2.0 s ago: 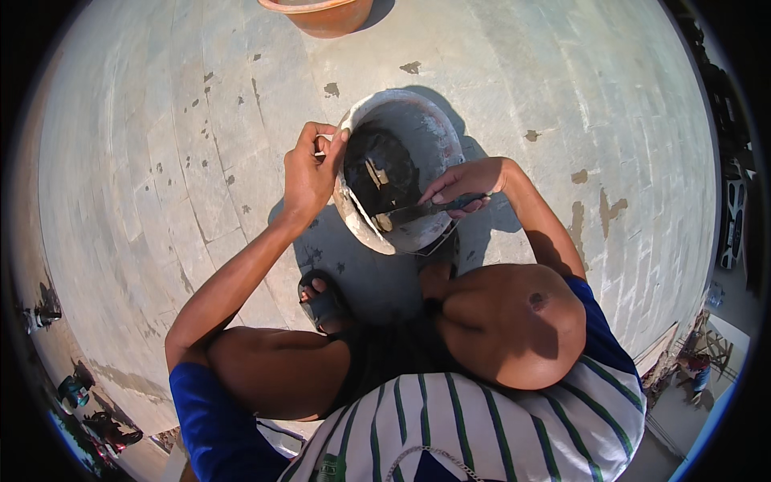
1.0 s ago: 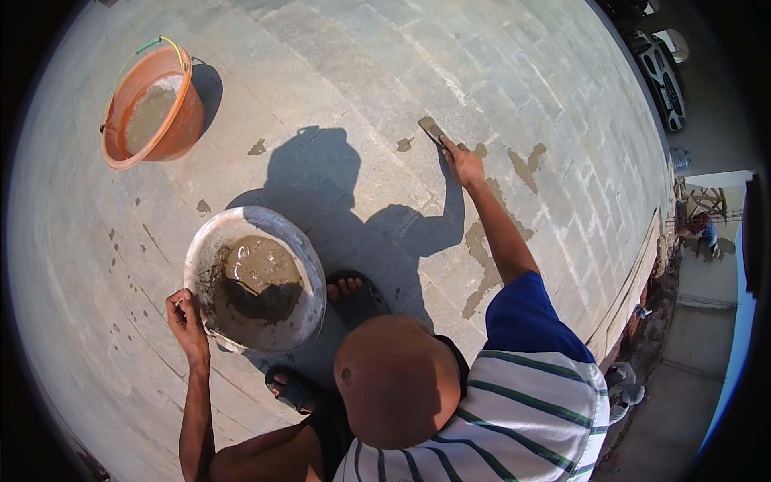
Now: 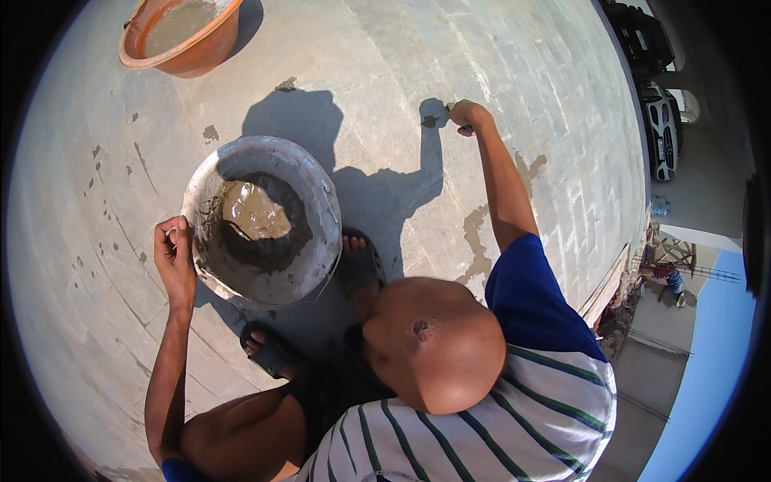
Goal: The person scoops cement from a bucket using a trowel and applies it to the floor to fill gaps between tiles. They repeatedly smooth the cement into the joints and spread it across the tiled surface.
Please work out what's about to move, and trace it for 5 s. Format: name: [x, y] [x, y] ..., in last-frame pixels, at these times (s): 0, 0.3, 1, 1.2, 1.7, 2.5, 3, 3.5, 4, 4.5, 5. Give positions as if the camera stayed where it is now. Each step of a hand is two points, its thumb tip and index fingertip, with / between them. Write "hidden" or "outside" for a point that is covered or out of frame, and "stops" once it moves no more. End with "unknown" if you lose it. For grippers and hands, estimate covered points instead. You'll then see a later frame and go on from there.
narrow trowel with dark handle: [455, 114] [440, 144] [452, 138] [467, 134] [460, 109] [448, 121] [445, 128] [449, 139] [453, 120] [431, 136] [439, 150]
right hand: [454, 117]/[452, 121] [439, 143]/[439, 147] [454, 151]/[454, 137] [471, 148]/[470, 136] [467, 113]/[465, 119] [454, 122]/[451, 127] [443, 128]/[441, 129] [453, 151]/[451, 136] [452, 126]/[454, 129] [434, 143]/[435, 134] [443, 162]/[440, 147]

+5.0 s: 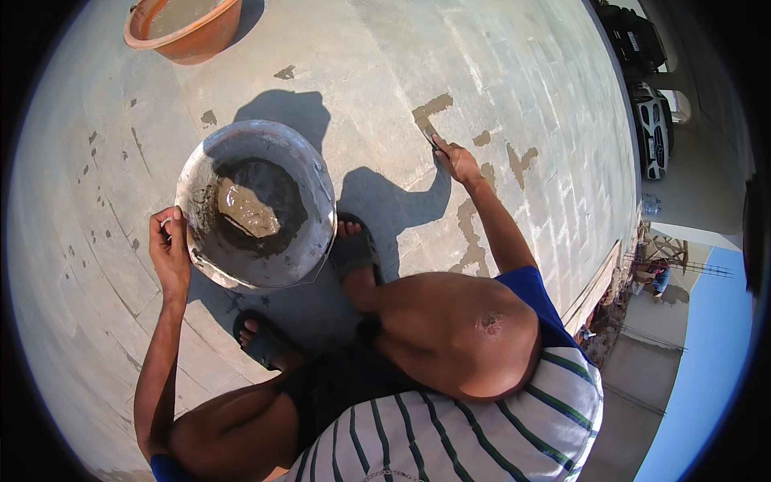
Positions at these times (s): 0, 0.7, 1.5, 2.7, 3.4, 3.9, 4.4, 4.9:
white cement bucket: [255, 205] [260, 203] [257, 206] [281, 197] [283, 187] [281, 193] stops
narrow trowel with dark handle: [435, 141] [427, 121] [428, 137] [367, 155] [285, 195] [421, 153] [427, 131] [444, 156]
left hand: [175, 213]/[178, 213] [179, 209]/[182, 209] [176, 212]/[180, 212] [217, 157]/[213, 161] [214, 147]/[205, 154] [204, 163]/[200, 170] [192, 177]/[190, 186] [194, 179]/[194, 186]
right hand: [439, 153]/[437, 138] [428, 135]/[431, 137] [422, 150]/[429, 137] [382, 172]/[370, 154] [303, 204]/[289, 200] [413, 171]/[425, 155] [433, 148]/[432, 129] [457, 174]/[444, 158]

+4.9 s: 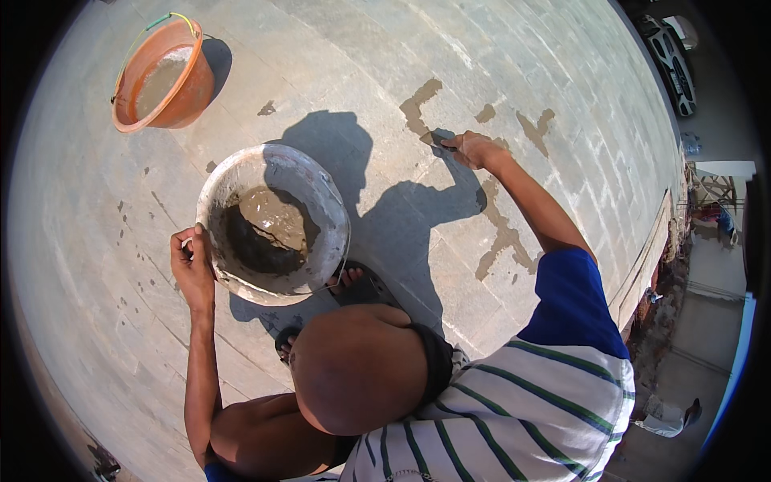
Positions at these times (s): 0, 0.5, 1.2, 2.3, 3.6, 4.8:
white cement bucket: [273, 224] [271, 226] [271, 227] [271, 225] [268, 228] [259, 243]
narrow trowel with dark handle: [442, 142] [439, 160] [431, 132] [452, 164] [391, 179] [403, 171]
left hand: [197, 229]/[200, 234] [196, 233]/[199, 235] [197, 236]/[200, 239] [198, 232]/[201, 235] [204, 224]/[208, 230] [191, 258]/[195, 261]
right hand: [460, 157]/[444, 144] [446, 174]/[445, 154] [439, 143]/[431, 124] [456, 178]/[456, 160] [402, 197]/[389, 178] [408, 177]/[401, 162]

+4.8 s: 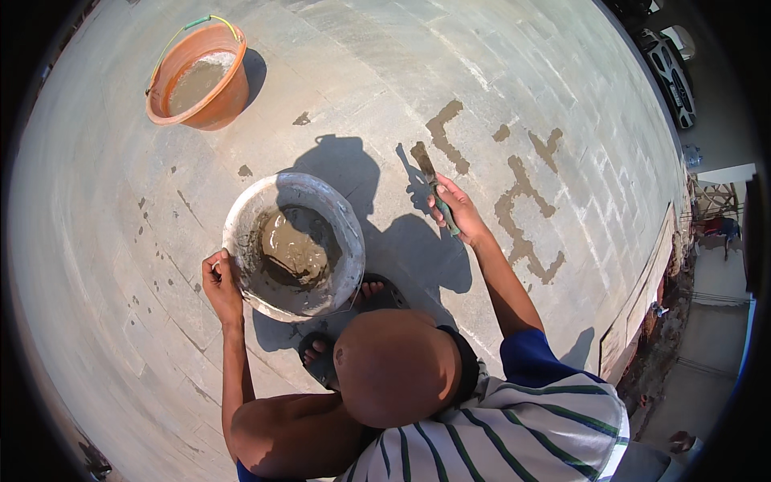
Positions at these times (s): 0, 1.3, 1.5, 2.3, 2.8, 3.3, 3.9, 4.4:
white cement bucket: [294, 246] [288, 257] [288, 254] [293, 249] [292, 250] [293, 250] [294, 238] [307, 222]
narrow trowel with dark handle: [434, 184] [447, 146] [425, 131] [436, 125] [461, 149] [455, 125] [371, 187] [308, 258]
left hand: [223, 255]/[227, 259] [216, 262]/[224, 272] [215, 261]/[224, 270] [222, 258]/[231, 266] [221, 259]/[231, 267] [222, 261]/[232, 268] [227, 231]/[232, 240] [257, 190]/[252, 203]
right hand: [439, 190]/[431, 176] [453, 153]/[448, 144] [424, 150]/[435, 138] [447, 133]/[437, 121] [474, 157]/[463, 149] [469, 134]/[456, 125] [394, 193]/[379, 188] [325, 271]/[321, 266]

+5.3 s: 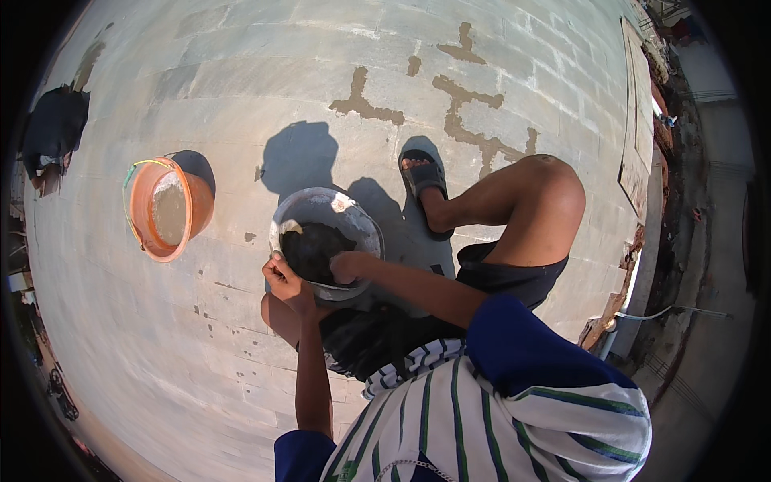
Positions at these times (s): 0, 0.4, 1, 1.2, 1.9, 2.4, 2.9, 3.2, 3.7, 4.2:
white cement bucket: [325, 243] [325, 230] [320, 242] [322, 238] [326, 220] [334, 221] [337, 220] [337, 222] [330, 228] [328, 230]
narrow trowel with dark handle: [356, 202] [372, 165] [416, 138] [423, 131] [371, 203] [363, 241] [425, 127] [416, 138] [409, 126] [401, 155]
left hand: [279, 254]/[283, 260] [278, 235]/[284, 243] [261, 266]/[267, 269] [261, 260]/[269, 263] [280, 220]/[286, 227] [299, 210]/[302, 219] [292, 217]/[296, 224] [289, 220]/[294, 227] stops
right hand: [344, 275]/[344, 271] [395, 166]/[381, 165] [441, 148]/[423, 138] [443, 144]/[430, 134] [389, 205]/[367, 200] [373, 232]/[362, 240] [434, 140]/[426, 130] [435, 150]/[422, 139] [424, 143]/[422, 132] [405, 171]/[409, 163]

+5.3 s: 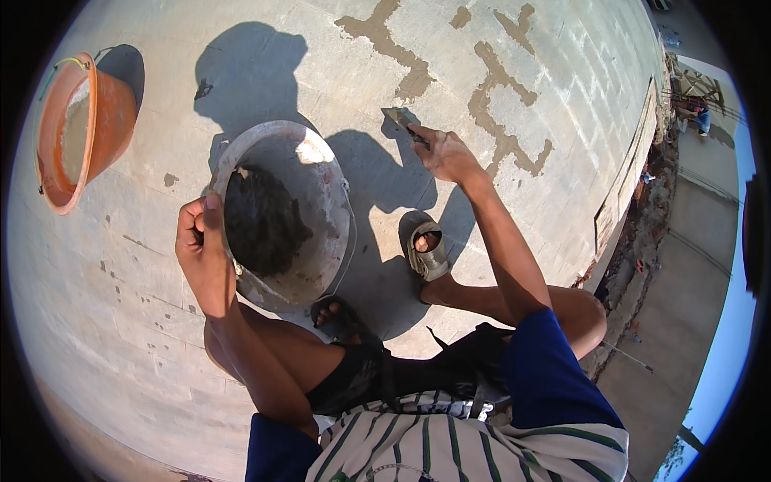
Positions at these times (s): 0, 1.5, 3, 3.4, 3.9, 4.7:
narrow trowel with dark handle: [407, 128] [411, 131] [408, 153] [388, 171] [439, 183] [354, 231]
left hand: [210, 200]/[217, 211] [204, 206]/[210, 213] [213, 197]/[219, 211] [222, 187]/[225, 204] [233, 172]/[238, 183] [233, 158]/[236, 175]
right hand: [417, 146]/[413, 126] [428, 157]/[416, 134] [401, 184]/[413, 160] [383, 196]/[394, 171] [440, 198]/[435, 175] [364, 243]/[346, 220]

